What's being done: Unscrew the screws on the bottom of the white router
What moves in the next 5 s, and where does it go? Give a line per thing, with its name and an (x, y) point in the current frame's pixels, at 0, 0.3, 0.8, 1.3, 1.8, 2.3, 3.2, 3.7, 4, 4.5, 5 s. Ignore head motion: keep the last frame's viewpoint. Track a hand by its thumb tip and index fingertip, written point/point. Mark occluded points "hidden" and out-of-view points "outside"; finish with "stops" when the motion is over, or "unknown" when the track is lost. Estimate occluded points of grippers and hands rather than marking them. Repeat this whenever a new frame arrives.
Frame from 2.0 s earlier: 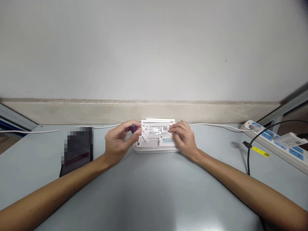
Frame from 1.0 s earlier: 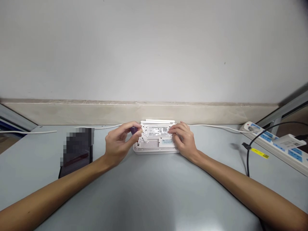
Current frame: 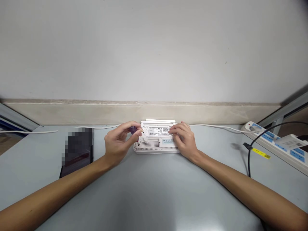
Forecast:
left hand: (141, 134)/(140, 127) (141, 135)/(140, 128) (141, 135)/(140, 129) (139, 133)/(144, 127) (137, 130)/(141, 123) (139, 131)/(139, 122) (139, 133)/(141, 125) (140, 135)/(141, 129) (139, 132)/(139, 128) (137, 131)/(137, 125) (136, 129)/(139, 124)

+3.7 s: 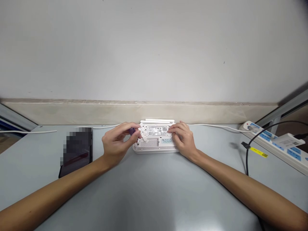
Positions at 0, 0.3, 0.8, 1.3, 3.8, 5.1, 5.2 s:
left hand: (140, 134)/(140, 129) (139, 132)/(138, 127) (137, 130)/(137, 124) (136, 128)/(139, 123) (139, 132)/(141, 126) (135, 132)/(143, 128) (135, 132)/(142, 127)
right hand: (176, 134)/(168, 135) (176, 134)/(168, 135) (176, 134)/(168, 135) (176, 134)/(168, 135) (181, 153)/(169, 145) (177, 134)/(168, 133) (177, 134)/(168, 133)

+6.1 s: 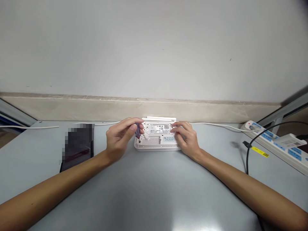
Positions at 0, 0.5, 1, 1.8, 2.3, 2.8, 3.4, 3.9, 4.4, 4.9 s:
right hand: (180, 133)/(172, 134) (179, 133)/(171, 135) (180, 132)/(172, 135) (180, 132)/(173, 134) (182, 132)/(176, 127) (180, 132)/(176, 124) (179, 133)/(174, 124) (180, 135)/(174, 124) (180, 140)/(172, 126) (179, 140)/(170, 127)

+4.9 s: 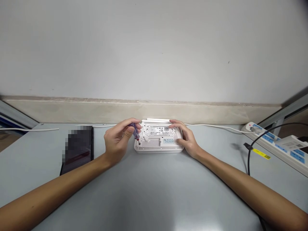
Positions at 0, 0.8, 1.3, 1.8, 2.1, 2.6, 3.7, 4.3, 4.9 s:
right hand: (179, 142)/(170, 129) (177, 135)/(172, 128) (177, 138)/(169, 128) (177, 142)/(168, 131) (176, 141)/(168, 131) (174, 136)/(168, 130) (174, 136)/(169, 133) (175, 136)/(168, 133) (178, 135)/(172, 128)

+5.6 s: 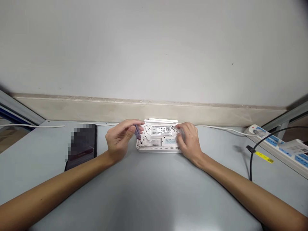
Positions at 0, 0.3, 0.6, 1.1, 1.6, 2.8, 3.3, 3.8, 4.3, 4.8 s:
left hand: (136, 128)/(142, 123) (139, 129)/(141, 121) (141, 130)/(142, 121) (139, 128)/(144, 124) (140, 121)/(133, 136) (140, 120)/(138, 135) (142, 119)/(139, 134) (140, 118)/(132, 138) (142, 123)/(142, 137) (143, 122)/(141, 134)

